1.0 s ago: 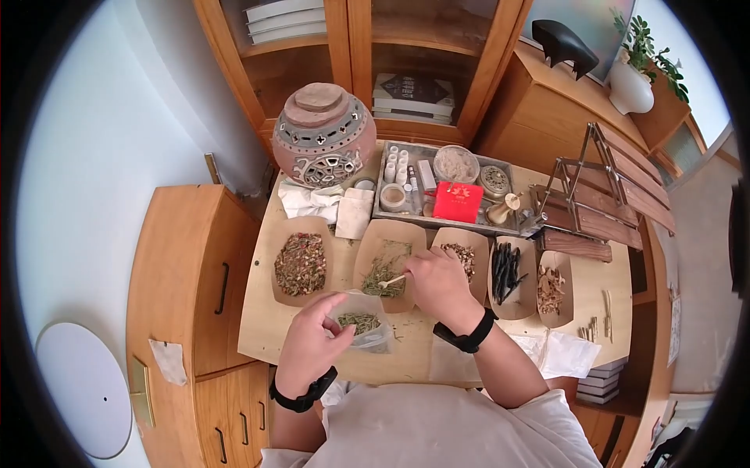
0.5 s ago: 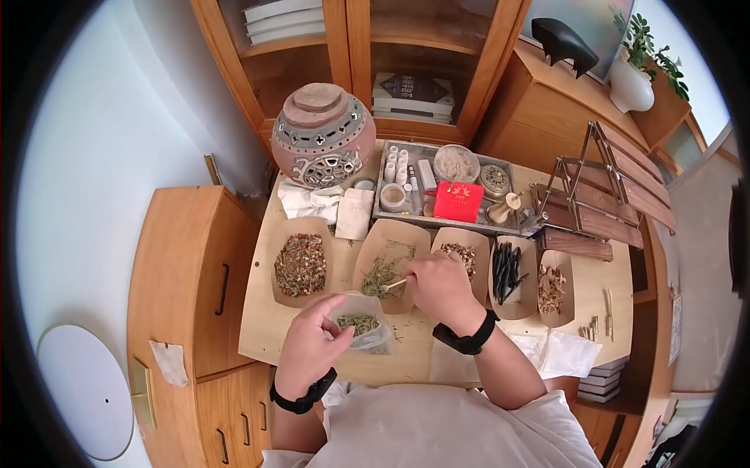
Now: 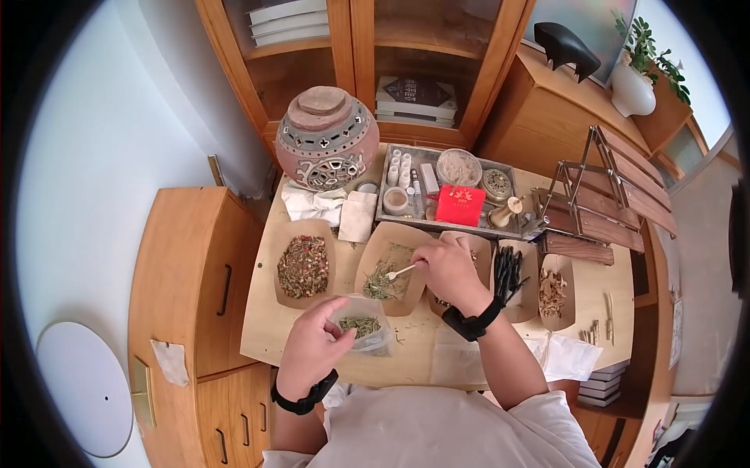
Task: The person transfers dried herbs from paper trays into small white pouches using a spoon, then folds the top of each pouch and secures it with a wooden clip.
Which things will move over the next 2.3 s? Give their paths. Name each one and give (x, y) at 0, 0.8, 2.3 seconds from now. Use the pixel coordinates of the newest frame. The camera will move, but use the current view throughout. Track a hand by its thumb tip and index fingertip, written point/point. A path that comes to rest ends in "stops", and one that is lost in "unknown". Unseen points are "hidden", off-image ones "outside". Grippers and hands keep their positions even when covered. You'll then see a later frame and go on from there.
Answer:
small pale spoon: (401, 271) (390, 277) (387, 281)
right hand: (421, 263)/(418, 264) (410, 276)/(406, 274) (404, 275)/(400, 274)

